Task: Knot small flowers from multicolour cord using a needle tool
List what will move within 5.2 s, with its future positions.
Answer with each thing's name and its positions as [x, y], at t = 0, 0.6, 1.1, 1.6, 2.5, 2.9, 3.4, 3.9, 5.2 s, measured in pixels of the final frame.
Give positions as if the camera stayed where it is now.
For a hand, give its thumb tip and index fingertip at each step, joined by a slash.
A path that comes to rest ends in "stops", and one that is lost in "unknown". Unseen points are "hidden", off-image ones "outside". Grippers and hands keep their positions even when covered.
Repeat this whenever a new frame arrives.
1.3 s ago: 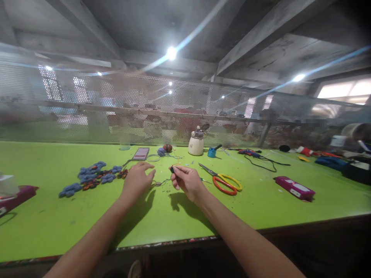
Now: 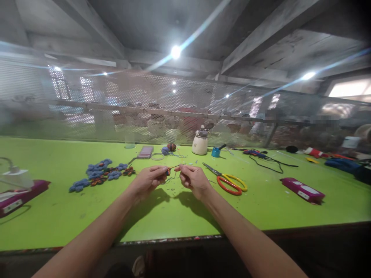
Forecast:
small multicolour cord flower piece: [170, 171] [169, 176] [171, 180] [172, 181] [178, 180] [176, 179] [172, 175] [169, 176] [174, 177]
left hand: [168, 167]/[170, 166] [169, 169]/[172, 167] [172, 174]/[175, 172] [173, 175]/[174, 175] [178, 185]/[178, 186] [177, 181]/[176, 182] [172, 172]/[172, 169] unknown
right hand: [178, 166]/[175, 173] [176, 168]/[176, 167] [172, 174]/[176, 179] [172, 173]/[176, 178] [179, 167]/[182, 175] [178, 169]/[182, 175] [175, 171]/[179, 178] [168, 178]/[173, 184] [175, 174]/[177, 176]

